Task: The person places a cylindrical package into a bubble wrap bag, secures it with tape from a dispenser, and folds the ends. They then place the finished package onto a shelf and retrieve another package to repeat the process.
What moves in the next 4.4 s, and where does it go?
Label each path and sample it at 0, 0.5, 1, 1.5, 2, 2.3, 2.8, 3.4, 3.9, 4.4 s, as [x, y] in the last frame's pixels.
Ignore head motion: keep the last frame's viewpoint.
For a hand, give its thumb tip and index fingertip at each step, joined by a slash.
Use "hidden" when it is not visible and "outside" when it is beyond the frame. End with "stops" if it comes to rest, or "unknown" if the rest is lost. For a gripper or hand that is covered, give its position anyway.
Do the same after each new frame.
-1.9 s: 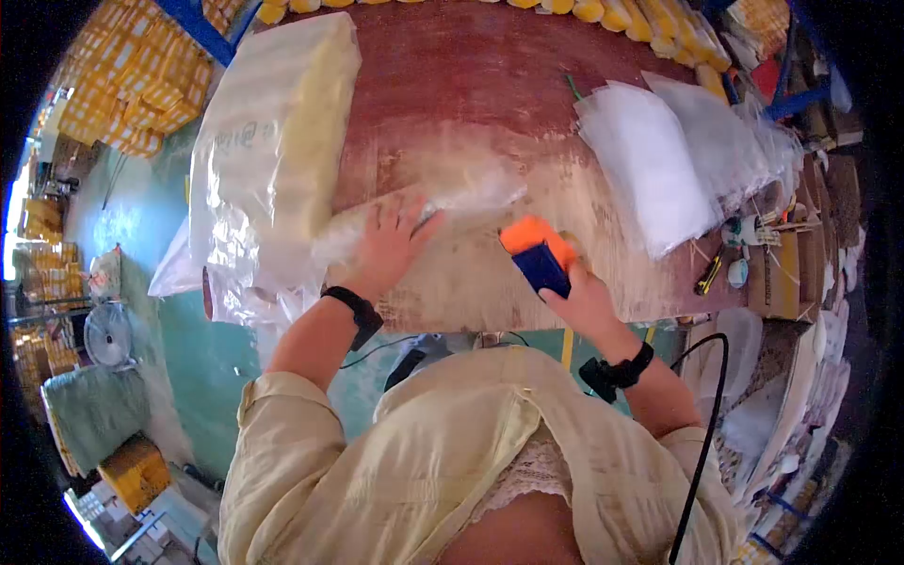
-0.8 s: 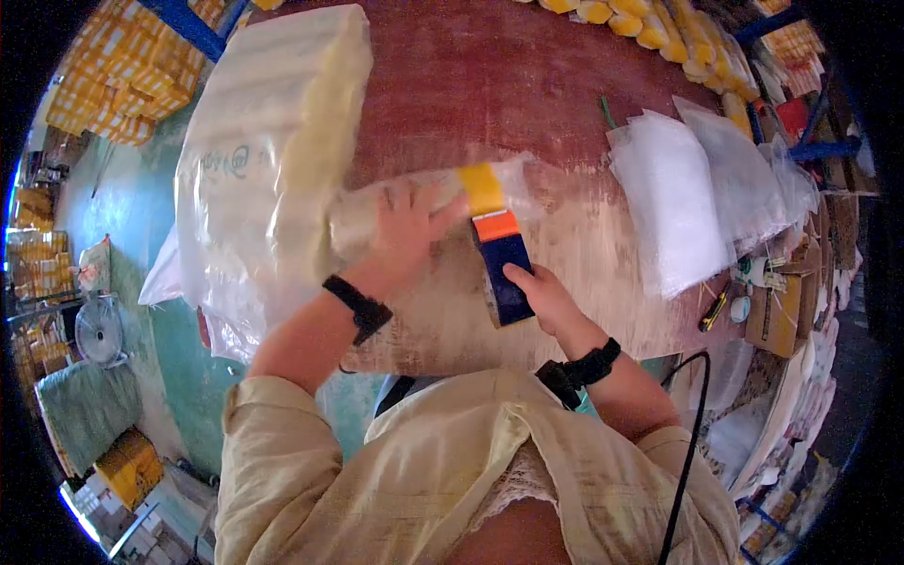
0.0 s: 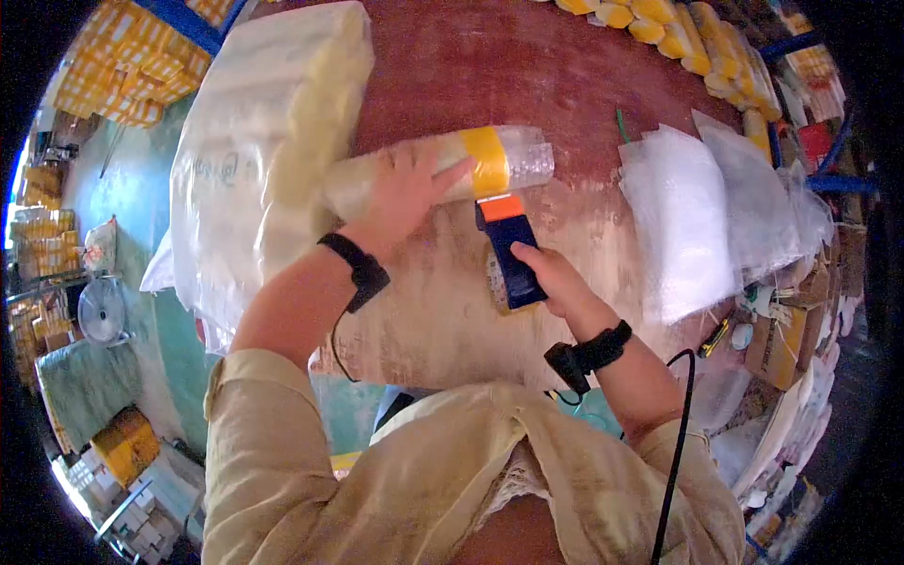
bubble-wrapped cylindrical package: [441, 169] [482, 249] [480, 218] [485, 185] [485, 181] [481, 183] [477, 186] [506, 180] [475, 171] [455, 156]
orange and blue tape dispenser: [510, 254] [553, 337] [540, 302] [532, 282] [525, 274] [544, 317] [467, 272] [469, 282] [487, 286] [442, 249]
left hand: [428, 185]/[470, 161] [459, 273]/[512, 230] [466, 247]/[513, 203] [467, 199]/[505, 149] [462, 204]/[492, 143] [397, 230]/[411, 169] [424, 262]/[419, 195] [498, 216]/[483, 142] [465, 187]/[463, 150] [456, 188]/[438, 114]
right hand: [516, 246]/[504, 261] [564, 340]/[549, 338] [555, 301]/[539, 304] [536, 272]/[524, 287] [533, 261]/[520, 275] [556, 320]/[545, 317] [471, 277]/[475, 275] [467, 281]/[478, 288] [490, 288]/[498, 293] [437, 250]/[452, 254]

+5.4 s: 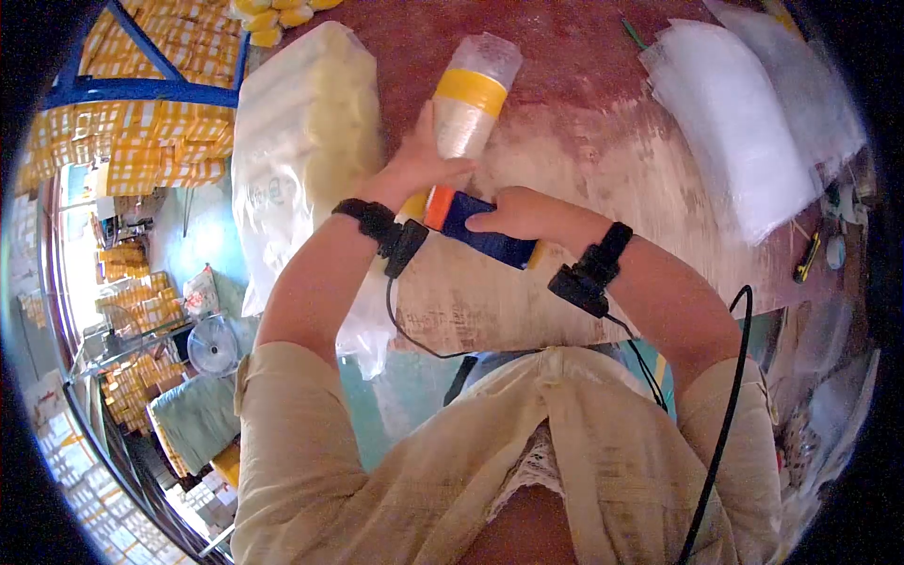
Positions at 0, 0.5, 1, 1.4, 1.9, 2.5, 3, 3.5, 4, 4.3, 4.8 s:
bubble-wrapped cylindrical package: [456, 134] [450, 162] [443, 160] [422, 163] [429, 163] [435, 190] [444, 193] [438, 192] [431, 194] [448, 235] [456, 252]
orange and blue tape dispenser: [482, 227] [567, 248] [548, 232] [504, 220] [536, 242] [509, 274] [509, 274] [533, 278] [601, 252] stops
left hand: [466, 164]/[425, 105] [454, 182]/[439, 141] [460, 196]/[419, 136] [420, 196]/[386, 144] [441, 193]/[394, 144] [439, 222]/[399, 163] [445, 226]/[414, 160] [436, 213]/[401, 153] [437, 194]/[409, 153] [438, 240]/[431, 195] [457, 318]/[437, 218]
right hand: [468, 226]/[496, 224] [558, 254]/[575, 245] [539, 235]/[559, 221] [484, 226]/[504, 207] [527, 247]/[549, 232] [487, 274]/[521, 260] [490, 265]/[509, 261] [536, 282]/[541, 254] [512, 261]/[518, 233] [456, 245]/[474, 197] [456, 324]/[470, 228]

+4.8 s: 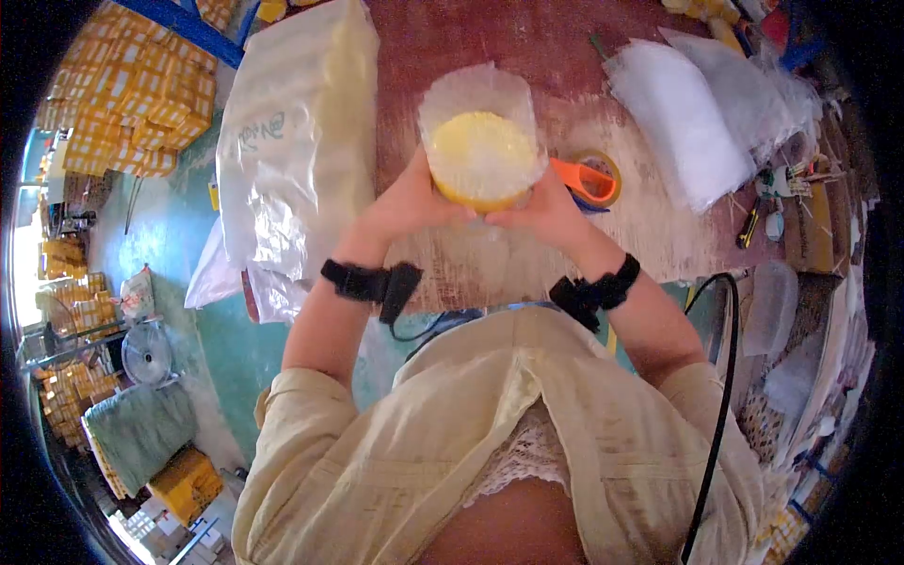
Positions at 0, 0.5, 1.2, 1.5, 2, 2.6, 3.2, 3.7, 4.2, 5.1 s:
bubble-wrapped cylindrical package: [483, 153] [492, 193] [489, 201] [480, 200] [476, 185] [464, 197] [426, 179] [438, 164] [446, 124] [460, 125]
orange and blue tape dispenser: [586, 181] [586, 181] [586, 181] [586, 181] [572, 179] [580, 202] [520, 204] [532, 224] [526, 301] [508, 177]
left hand: [479, 216]/[459, 135] [466, 179]/[477, 159] [468, 175]/[469, 151] [450, 215]/[466, 188] [459, 200]/[464, 173] [455, 248]/[478, 192] [441, 235]/[447, 180] [440, 209]/[438, 155] [443, 142]/[422, 89] [444, 148]/[473, 108]
right hand: [482, 217]/[499, 131] [519, 178]/[513, 167] [481, 160]/[486, 133] [479, 153]/[481, 138] [575, 206]/[585, 179] [600, 202]/[592, 187] [516, 154]/[504, 183] [526, 174]/[518, 206] [522, 317]/[526, 302] [524, 153]/[510, 172]

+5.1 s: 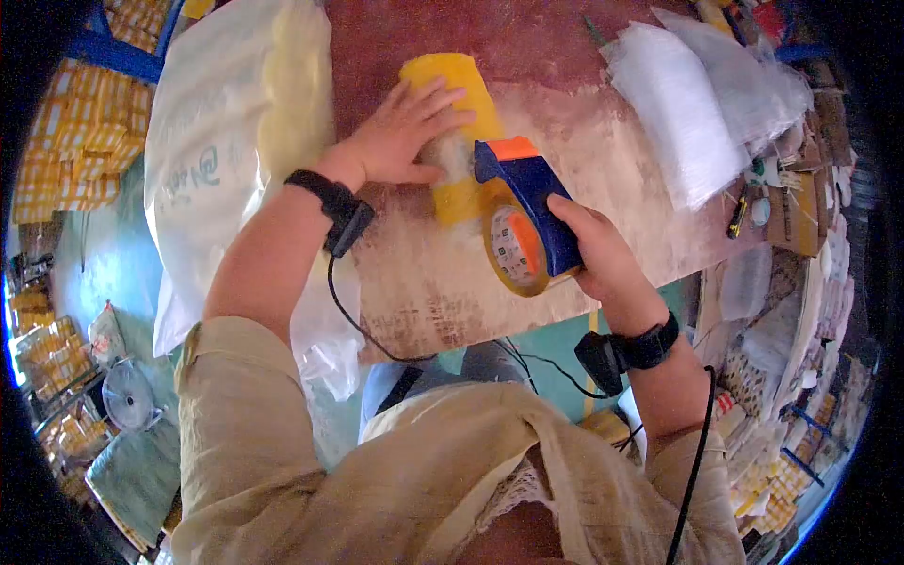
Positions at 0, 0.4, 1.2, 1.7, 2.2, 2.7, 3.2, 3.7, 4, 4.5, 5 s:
bubble-wrapped cylindrical package: [452, 138] [460, 150] [538, 147] [544, 152] [518, 150] [505, 188] [521, 201] [485, 213] [484, 207] [511, 212] [497, 204]
orange and blue tape dispenser: [525, 215] [498, 309] [541, 283] [480, 291] [446, 276] [399, 307] [416, 319] [426, 307] [437, 300] [444, 293] [377, 322]
left hand: [431, 167]/[469, 116] [427, 174]/[473, 124] [516, 207]/[576, 178] [534, 204]/[580, 176] [484, 154]/[551, 140] [528, 181]/[503, 155] [469, 226]/[491, 251] [505, 233]/[515, 181] [503, 222]/[517, 171] [498, 233]/[553, 184] [503, 217]/[553, 165]
right hand: [555, 193]/[530, 210] [517, 309]/[503, 315] [570, 276]/[550, 281] [505, 283]/[478, 287] [468, 277]/[433, 271] [415, 297]/[387, 299] [439, 301]/[407, 307] [449, 291]/[419, 293] [460, 270]/[436, 280] [468, 268]/[437, 270] [413, 283]/[383, 281]

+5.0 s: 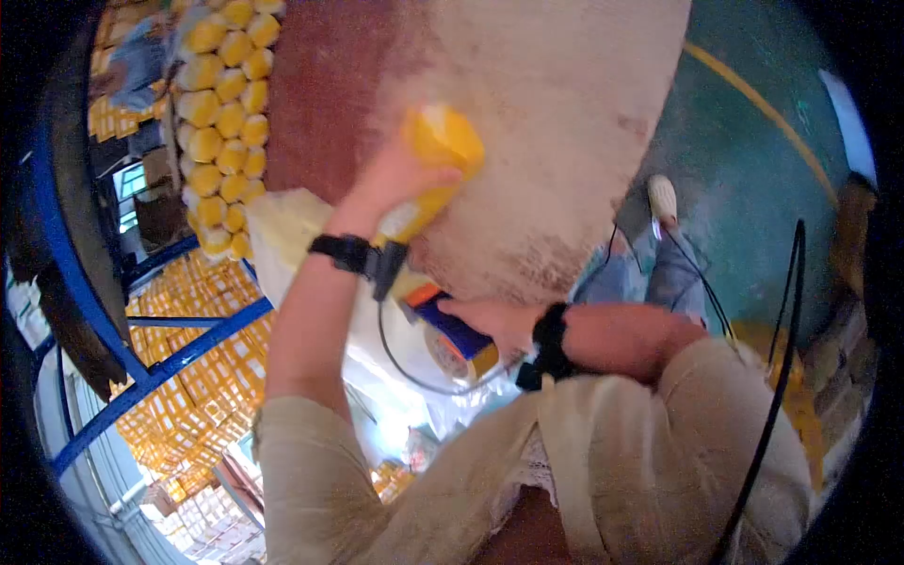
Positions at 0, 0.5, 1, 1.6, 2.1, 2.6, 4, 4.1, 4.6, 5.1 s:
bubble-wrapped cylindrical package: [427, 172] [407, 182] [437, 180] [435, 181] [433, 194] [405, 175] [309, 217] [328, 203] [296, 125] [224, 22]
orange and blue tape dispenser: [452, 328] [586, 215] [567, 9] stops
left hand: [447, 169]/[420, 95] [426, 211]/[384, 151] [405, 212]/[368, 191] [385, 255]/[398, 234] [398, 257]/[408, 234] [359, 263]/[387, 223] [289, 256]/[294, 201] [293, 245]/[298, 190] [286, 184]/[311, 113] [189, 121]/[236, 85]
right hand: [444, 283]/[439, 295] [589, 193]/[575, 223] [561, 37]/[569, 2] [417, 110]/[395, 91] [446, 130]/[419, 108] [360, 60]/[383, 77] [362, 141]/[400, 191] [365, 127]/[417, 165] [428, 133]/[304, 132] outside

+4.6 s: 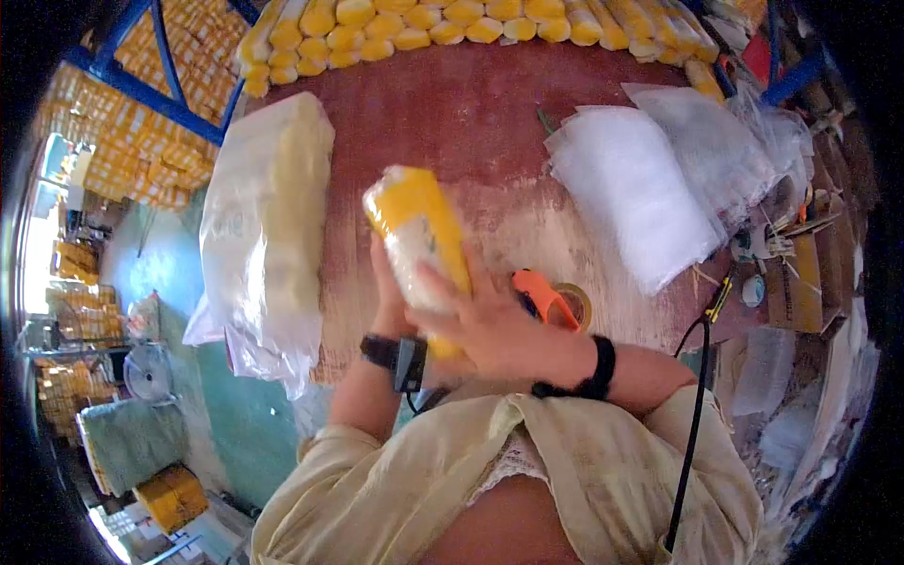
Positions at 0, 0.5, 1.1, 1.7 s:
bubble-wrapped cylindrical package: [421, 254] [499, 183] outside outside
left hand: [370, 230]/[423, 212] [410, 166]/[439, 149] [431, 293]/[422, 261] [433, 292]/[425, 261]
right hand: [447, 359]/[423, 284] [584, 200]/[532, 180] outside [509, 11]/outside

